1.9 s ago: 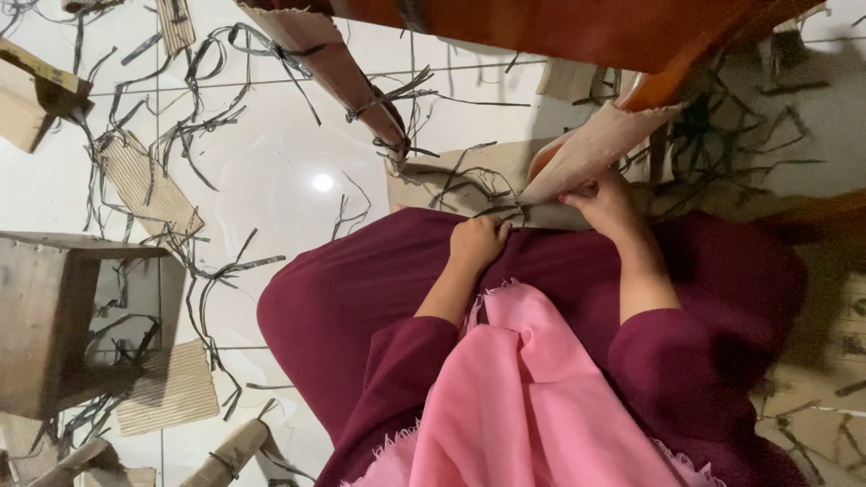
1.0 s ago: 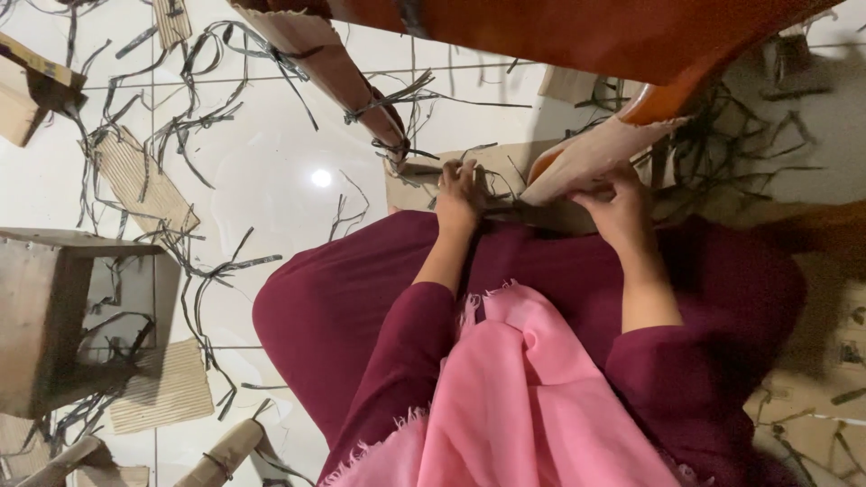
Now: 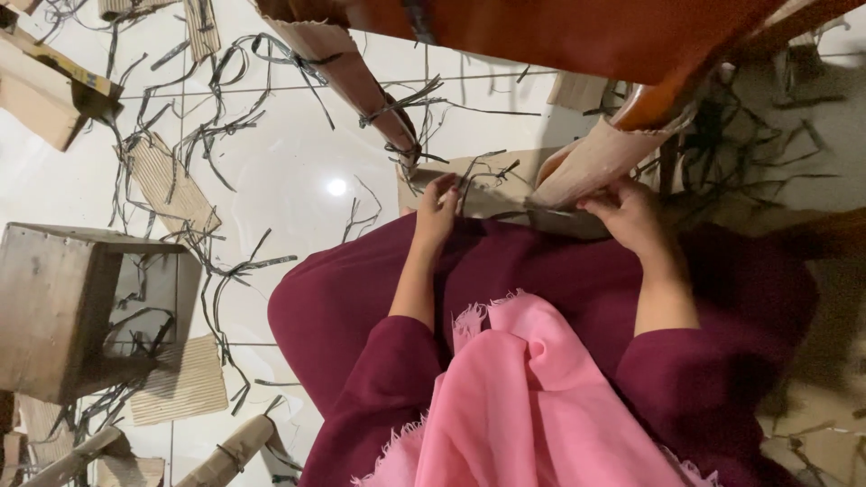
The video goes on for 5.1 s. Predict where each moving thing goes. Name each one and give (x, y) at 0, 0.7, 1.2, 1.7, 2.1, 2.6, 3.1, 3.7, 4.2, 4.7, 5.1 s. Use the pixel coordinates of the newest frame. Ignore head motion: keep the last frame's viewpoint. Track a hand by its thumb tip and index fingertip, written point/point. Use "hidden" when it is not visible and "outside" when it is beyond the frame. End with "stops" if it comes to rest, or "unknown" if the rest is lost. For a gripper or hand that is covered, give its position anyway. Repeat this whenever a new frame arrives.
brown corrugated cardboard sleeve: (598, 161) (591, 170) (600, 164) (598, 155) (600, 160) (600, 160) (600, 160) (600, 160) (600, 160) (606, 148) (620, 133)
black plastic tie string: (482, 172) (512, 197) (506, 186) (500, 202) (509, 229) (536, 221) (567, 220) (695, 257) (664, 213) (629, 166) (617, 175)
left hand: (455, 188)/(453, 174) (524, 218)/(528, 208) (492, 196)/(495, 187) (489, 202)/(490, 203) (498, 224)/(496, 225) (470, 191)/(464, 165) (528, 222)/(538, 243) (425, 183)/(437, 203) (508, 187)/(499, 153) (622, 162)/(591, 117) (602, 140)/(585, 129)
right hand: (583, 201)/(590, 189) (584, 207)/(598, 183) (577, 207)/(596, 216) (569, 206)/(587, 192) (559, 232)/(561, 195) (565, 219)/(568, 213) (614, 209)/(614, 215) (708, 210)/(686, 219) outside (667, 118)/(646, 127) (640, 141)/(639, 147)

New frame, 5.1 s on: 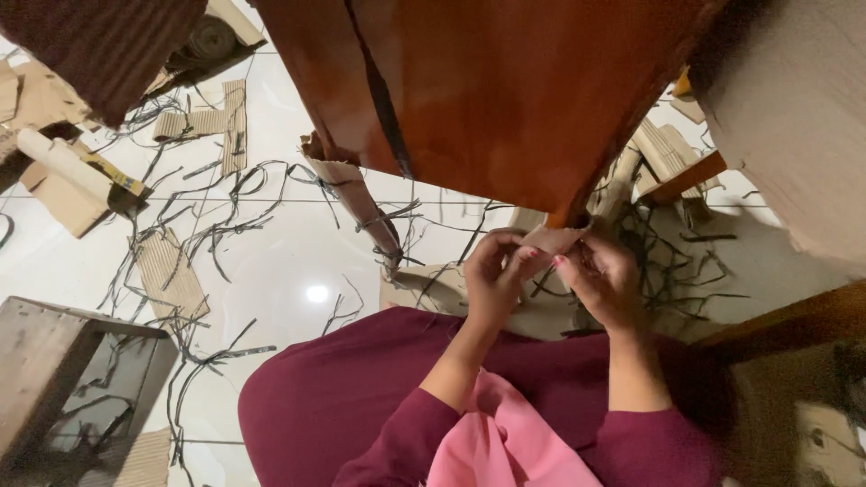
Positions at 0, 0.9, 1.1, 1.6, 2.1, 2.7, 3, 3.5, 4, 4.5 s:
brown corrugated cardboard sleeve: (547, 245) (543, 243) (550, 239) (558, 236) (557, 238) (555, 227) stops
black plastic tie string: (545, 273) hidden hidden (569, 295) (579, 273) (582, 255) (602, 261) (587, 253) (545, 256) (566, 248)
left hand: (536, 249)/(525, 242) (501, 240)/(512, 242) (536, 260)/(538, 261) (570, 267)/(586, 271) (590, 298)/(610, 295) (569, 245)/(582, 247) (568, 248)/(585, 239) (570, 246)/(576, 250) (556, 241)/(559, 246) (566, 254)/(560, 262)
right hand: (558, 250)/(558, 254) (546, 217)/(561, 238) (535, 223)/(570, 239) (604, 237)/(596, 259) (584, 256)/(575, 265) (580, 252)/(589, 252) (585, 259)/(622, 229) (599, 265)/(602, 264) (568, 242)/(563, 254) (583, 242)/(585, 242)

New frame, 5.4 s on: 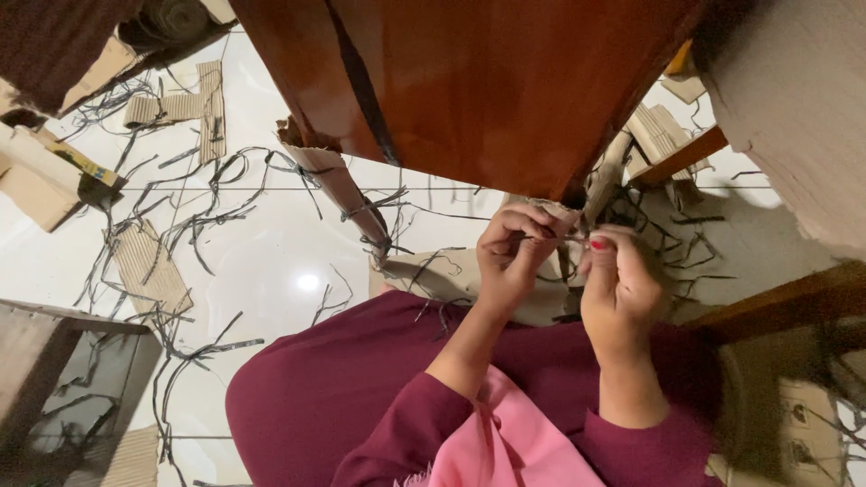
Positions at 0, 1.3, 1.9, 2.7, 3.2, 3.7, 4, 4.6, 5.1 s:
black plastic tie string: (574, 239) (570, 247) (578, 238) (509, 233) (440, 232) (438, 237) (406, 250) (397, 252) (392, 243)
left hand: (545, 228)/(542, 239) (560, 227)/(567, 229) (555, 237)/(560, 237) (463, 233)/(467, 239) (390, 231)/(403, 240) (380, 238)/(393, 242) (385, 241)/(396, 242) (388, 228)/(393, 225) (381, 229)/(390, 222)
right hand: (598, 233)/(584, 249) (601, 268)/(592, 271) (557, 218)/(570, 219) (502, 254)/(486, 238) (443, 233)/(439, 241) (442, 244)/(450, 242) (407, 263)/(451, 209) (398, 250)/(393, 251) (401, 239)/(382, 240)

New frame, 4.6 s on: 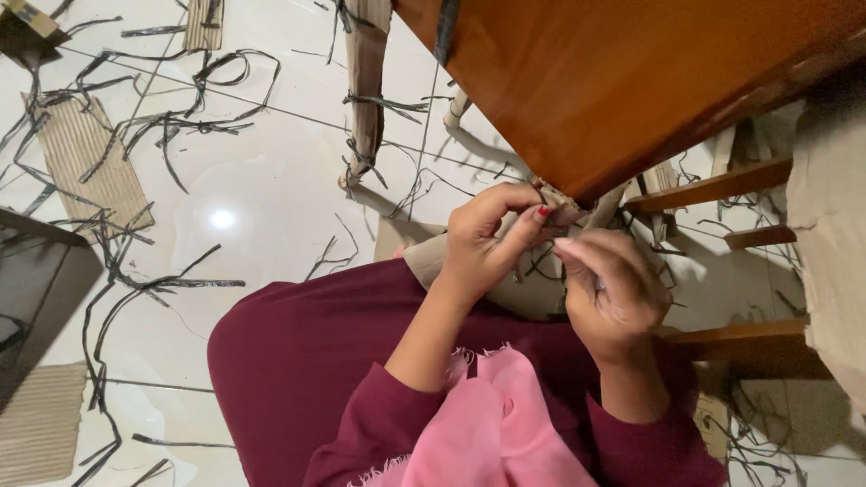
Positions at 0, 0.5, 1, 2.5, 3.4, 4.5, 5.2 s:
black plastic tie string: (552, 235) (546, 223) (551, 232) (553, 248) (567, 249) (569, 239) (556, 242)
left hand: (541, 206)/(546, 204) (527, 204)/(535, 198) (527, 198)/(535, 196) (543, 236)/(536, 202) (557, 218)/(545, 216) (562, 240)/(567, 230) (559, 224)/(557, 229)
right hand: (558, 233)/(560, 234) (563, 222)/(553, 219) (566, 233)/(563, 232) (557, 224)/(551, 223) (574, 256)/(555, 266) (576, 229)/(577, 238) (579, 235)/(565, 231)

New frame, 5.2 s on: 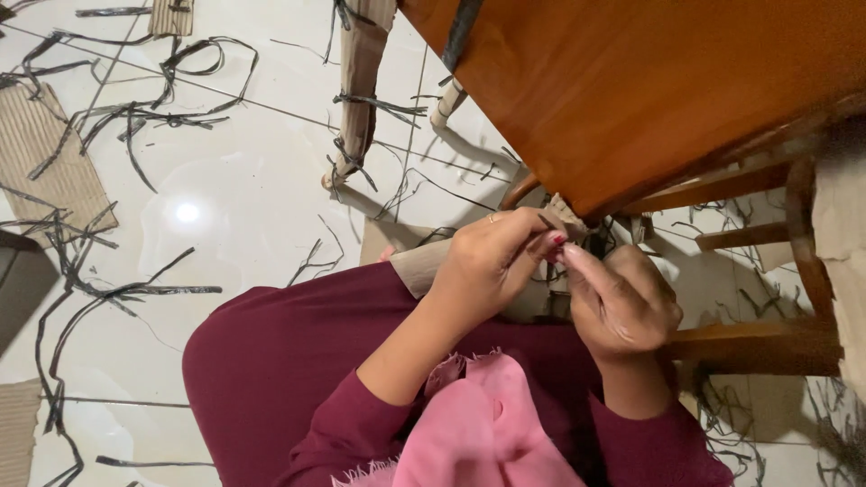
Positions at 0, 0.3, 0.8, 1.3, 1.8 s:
black plastic tie string: (560, 249) (554, 241) (547, 238) (542, 239) (535, 232)
left hand: (565, 231)/(561, 237) (552, 224)/(544, 226) (539, 232)/(516, 194) (537, 250)/(512, 199) (509, 225)/(458, 223)
right hand: (583, 242)/(569, 239) (591, 247)/(565, 236) (557, 244)/(551, 242) (555, 246)/(554, 245) (580, 238)/(572, 245)

